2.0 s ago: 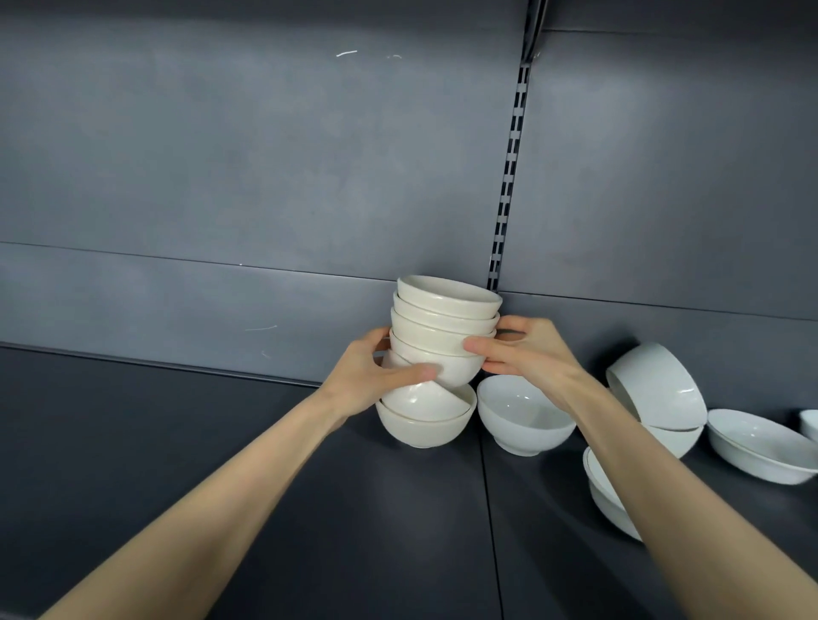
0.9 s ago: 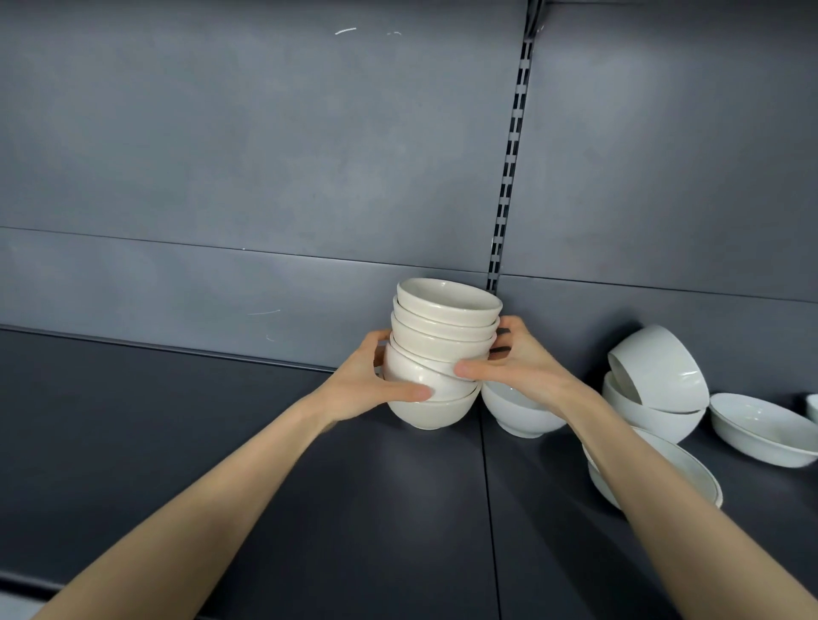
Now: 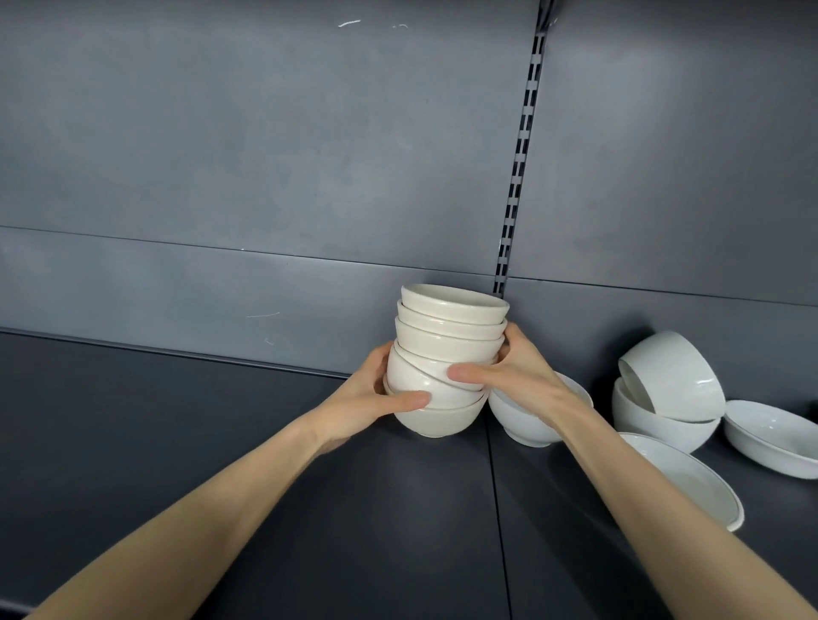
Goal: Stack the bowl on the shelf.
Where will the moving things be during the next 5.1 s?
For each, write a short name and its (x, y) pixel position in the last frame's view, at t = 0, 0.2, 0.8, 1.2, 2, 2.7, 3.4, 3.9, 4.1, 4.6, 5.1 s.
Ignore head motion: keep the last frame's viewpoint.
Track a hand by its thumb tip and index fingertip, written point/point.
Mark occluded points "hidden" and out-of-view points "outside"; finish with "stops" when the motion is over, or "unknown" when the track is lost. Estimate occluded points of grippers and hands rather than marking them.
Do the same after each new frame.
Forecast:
off-white bowl: (427, 389) (429, 388) (432, 389) (431, 393) (436, 390) (439, 395) stops
left hand: (430, 401)/(413, 344) (432, 400)/(414, 342) (431, 388)/(422, 340) (427, 385)/(412, 343) (431, 385)/(421, 340) (430, 389)/(420, 347) (424, 376)/(421, 333) (429, 395)/(425, 337) (427, 395)/(423, 339) (428, 417)/(425, 346) (427, 415)/(429, 354)
right hand: (446, 378)/(471, 328) (446, 382)/(476, 325) (460, 376)/(481, 323) (454, 370)/(479, 321) (459, 375)/(482, 321) (457, 379)/(479, 317) (466, 383)/(480, 329) stops

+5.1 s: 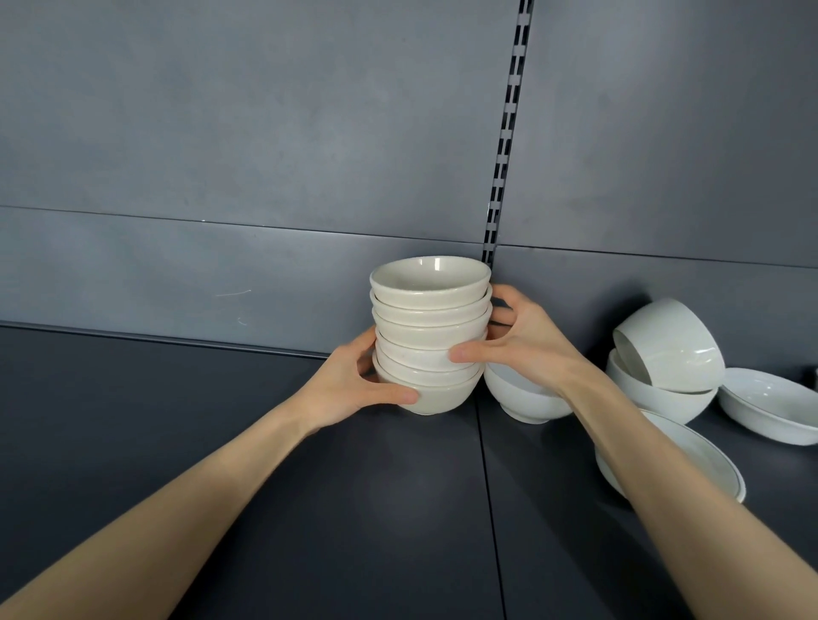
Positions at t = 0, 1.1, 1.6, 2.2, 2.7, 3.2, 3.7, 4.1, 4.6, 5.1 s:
white footed bowl: (528, 395) (528, 395) (528, 395) (528, 395) (544, 383) (548, 373) (684, 352) outside outside outside
left hand: (413, 397)/(414, 332) (417, 397)/(402, 346) (428, 381)/(413, 358) (561, 447)/(536, 390) (546, 419)/(501, 366) (549, 401)/(509, 358) (662, 390)/(633, 334) outside outside outside
right hand: (454, 359)/(466, 293) (448, 360)/(467, 294) (533, 363)/(530, 319) (696, 447)/(689, 402) (597, 401)/(584, 360) (591, 383)/(583, 361) (748, 383)/(762, 367) outside outside outside

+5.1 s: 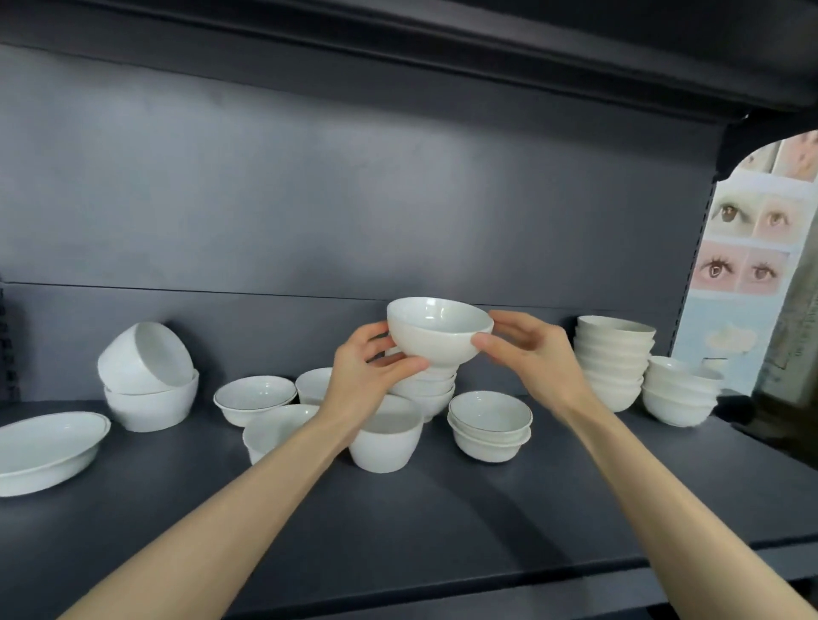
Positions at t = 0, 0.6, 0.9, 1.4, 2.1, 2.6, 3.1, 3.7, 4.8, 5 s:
white footed bowl: (438, 330) (436, 298) (432, 309) (434, 316) stops
left hand: (425, 362)/(401, 325) (425, 320)/(409, 293) (421, 327)/(406, 309) (423, 335)/(410, 316) (423, 354)/(407, 325) (422, 352)/(410, 327) (420, 351)/(408, 326) (420, 353)/(406, 339) (504, 471)/(459, 424) (516, 464)/(466, 424)
right hand: (472, 334)/(480, 311) (463, 298)/(467, 282) (460, 311)/(467, 298) (459, 319)/(470, 307) (454, 326)/(463, 303) (453, 331)/(462, 301) (452, 332)/(460, 305) (477, 339)/(473, 317) (530, 436)/(522, 389) (518, 433)/(509, 391)

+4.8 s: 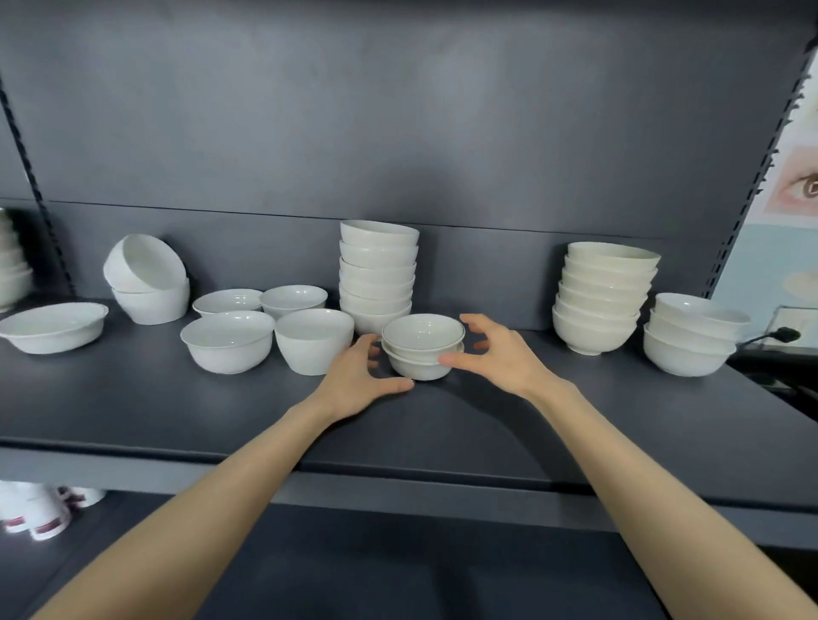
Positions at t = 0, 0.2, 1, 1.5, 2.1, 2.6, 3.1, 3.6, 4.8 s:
stack of shallow rimmed bowls: (423, 345) (422, 345) (423, 352) (405, 354) (106, 343) outside (18, 289) (47, 302) (48, 304)
left hand: (411, 386)/(386, 340) (422, 381)/(396, 342) (417, 379)/(398, 344) (396, 387)/(369, 347) (76, 390)/(59, 339) outside outside (8, 326)/(20, 292) outside
right hand: (440, 355)/(457, 312) (429, 351)/(448, 314) (439, 354)/(448, 332) (428, 359)/(439, 332) (95, 350)/(84, 314) outside outside (10, 304)/(17, 277) (25, 309)/(68, 288)

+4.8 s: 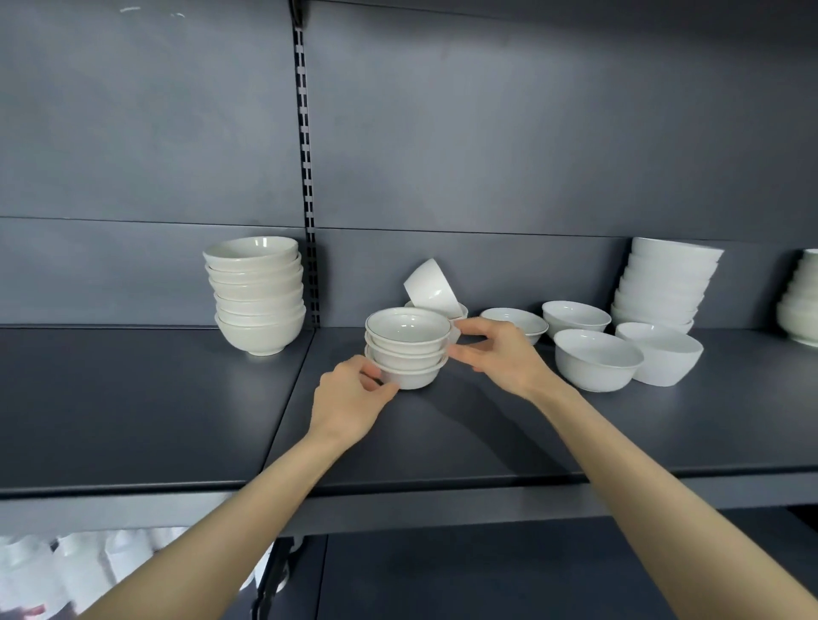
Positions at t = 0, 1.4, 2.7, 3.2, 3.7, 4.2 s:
shallow rimmed bowl: (515, 322) (515, 325) (476, 275) (409, 303) (409, 314) (410, 318)
left hand: (395, 379)/(381, 374) (509, 333)/(496, 325) (480, 297)/(453, 274) (397, 325)/(377, 303) (406, 347)/(380, 315) (413, 372)/(376, 329)
right hand: (444, 344)/(448, 320) (532, 330)/(519, 308) (506, 278)/(501, 249) (430, 312)/(439, 285) (429, 324)/(435, 297) (423, 338)/(437, 299)

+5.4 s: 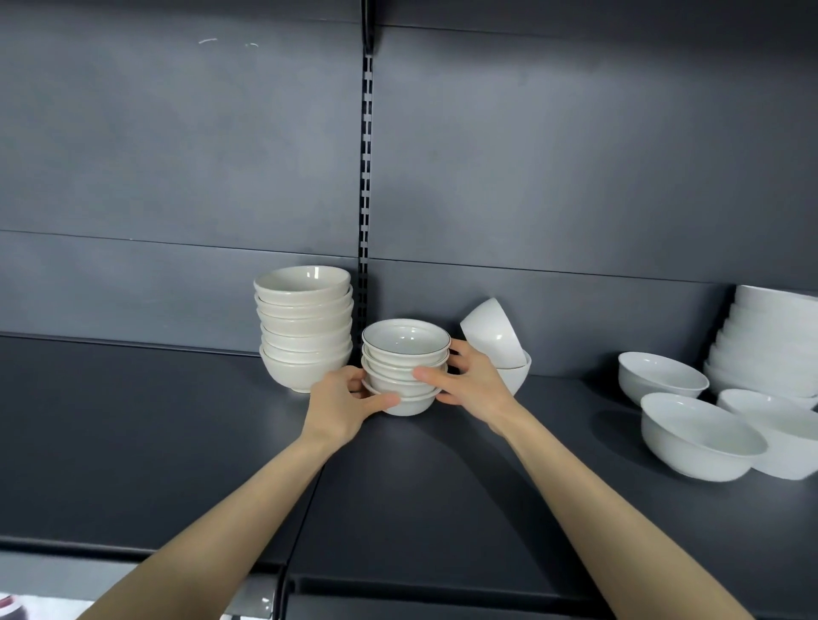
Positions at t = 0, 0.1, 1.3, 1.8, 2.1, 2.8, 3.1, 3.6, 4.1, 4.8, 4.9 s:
deep white bowl: (777, 432) (777, 432) (777, 432) (787, 436) outside (613, 337) (568, 311) (547, 315) (547, 320) (539, 324) (539, 324)
deep white bowl: (492, 331) (492, 331) (492, 331) (492, 331) (492, 331) (492, 331) (496, 331) (498, 341) (528, 358) stops
left hand: (397, 398)/(379, 386) (398, 397)/(376, 388) (713, 467)/(660, 387) (772, 472)/(708, 398) (788, 452)/(717, 380) (626, 374)/(587, 327) (560, 363)/(515, 292) (534, 352)/(495, 299) (551, 356)/(511, 322) (559, 376)/(514, 339) (559, 374)/(514, 337)
right hand: (414, 368)/(425, 342) (413, 370)/(426, 340) (811, 459)/(795, 419) (815, 457)/(817, 448) outside (658, 360)/(651, 333) (592, 326)/(603, 317) (569, 326)/(577, 318) (570, 336)/(578, 324) (562, 337)/(556, 318) (563, 335)/(556, 321)

